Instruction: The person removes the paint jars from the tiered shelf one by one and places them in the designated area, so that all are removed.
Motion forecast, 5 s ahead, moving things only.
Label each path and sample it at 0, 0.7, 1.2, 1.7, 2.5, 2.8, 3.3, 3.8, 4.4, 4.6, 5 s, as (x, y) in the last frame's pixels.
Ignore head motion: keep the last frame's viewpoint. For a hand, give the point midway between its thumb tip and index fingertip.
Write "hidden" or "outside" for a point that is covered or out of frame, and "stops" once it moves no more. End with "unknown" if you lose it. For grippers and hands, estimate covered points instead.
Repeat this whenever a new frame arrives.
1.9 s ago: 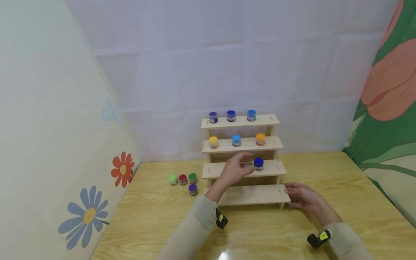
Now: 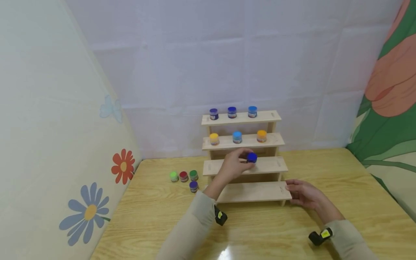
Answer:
dark blue paint jar: (252, 158) (234, 162) (221, 164) (204, 167) (183, 174) (180, 177) (179, 182) (181, 186) stops
left hand: (240, 158) (223, 161) (209, 162) (193, 165) (173, 172) (169, 174) (169, 180) (171, 184) stops

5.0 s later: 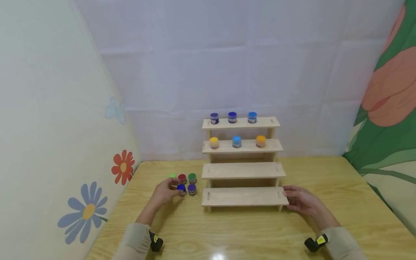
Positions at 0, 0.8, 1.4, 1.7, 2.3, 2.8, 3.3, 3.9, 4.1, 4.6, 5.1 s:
yellow paint jar: (214, 142) (214, 142) (214, 142) (214, 142) (214, 141) (214, 141) (214, 141) (207, 141) (203, 145) (189, 156) (178, 168)
left hand: (169, 185) (177, 162) (191, 148) (197, 144) (201, 142) (202, 142) (203, 142) (197, 142) (193, 145) (179, 156) (169, 167)

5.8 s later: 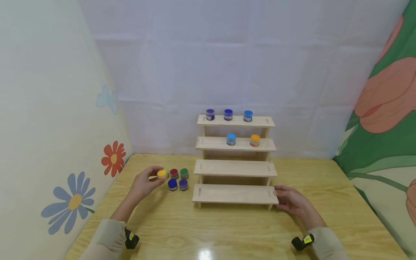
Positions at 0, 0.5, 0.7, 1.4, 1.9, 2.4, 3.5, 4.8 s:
yellow paint jar: (162, 175) (159, 179) (159, 180) (160, 182) stops
left hand: (152, 172) (150, 177) (149, 178) (150, 180) (150, 181) (148, 171) (186, 139) (215, 136)

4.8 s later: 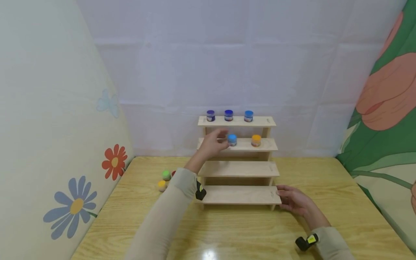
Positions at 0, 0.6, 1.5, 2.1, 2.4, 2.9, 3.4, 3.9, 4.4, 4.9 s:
light blue paint jar: (232, 139) (232, 139) (221, 140) (199, 149) (189, 151) (181, 161) (178, 173) (180, 183) (182, 191) (183, 197)
left hand: (215, 136) (220, 138) (209, 140) (188, 147) (179, 150) (171, 160) (167, 171) (169, 181) (171, 189) (172, 196)

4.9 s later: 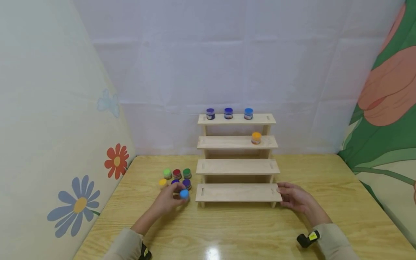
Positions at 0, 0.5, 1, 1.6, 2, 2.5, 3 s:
left hand: (173, 194) (173, 197) (173, 188) (189, 159) (203, 148) (219, 139) (235, 134)

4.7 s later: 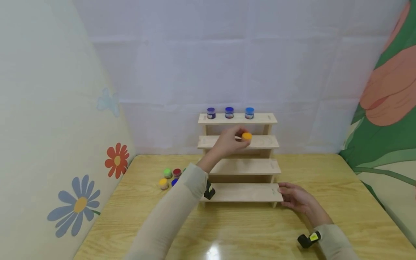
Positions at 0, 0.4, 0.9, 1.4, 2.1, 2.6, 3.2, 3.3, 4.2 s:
orange paint jar: (246, 137) (236, 143) (219, 151) (201, 161) (179, 173) (172, 181) (171, 188) (171, 189) (173, 197)
left hand: (235, 138) (225, 143) (209, 150) (192, 160) (170, 171) (163, 179) (161, 185) (161, 186) (163, 195)

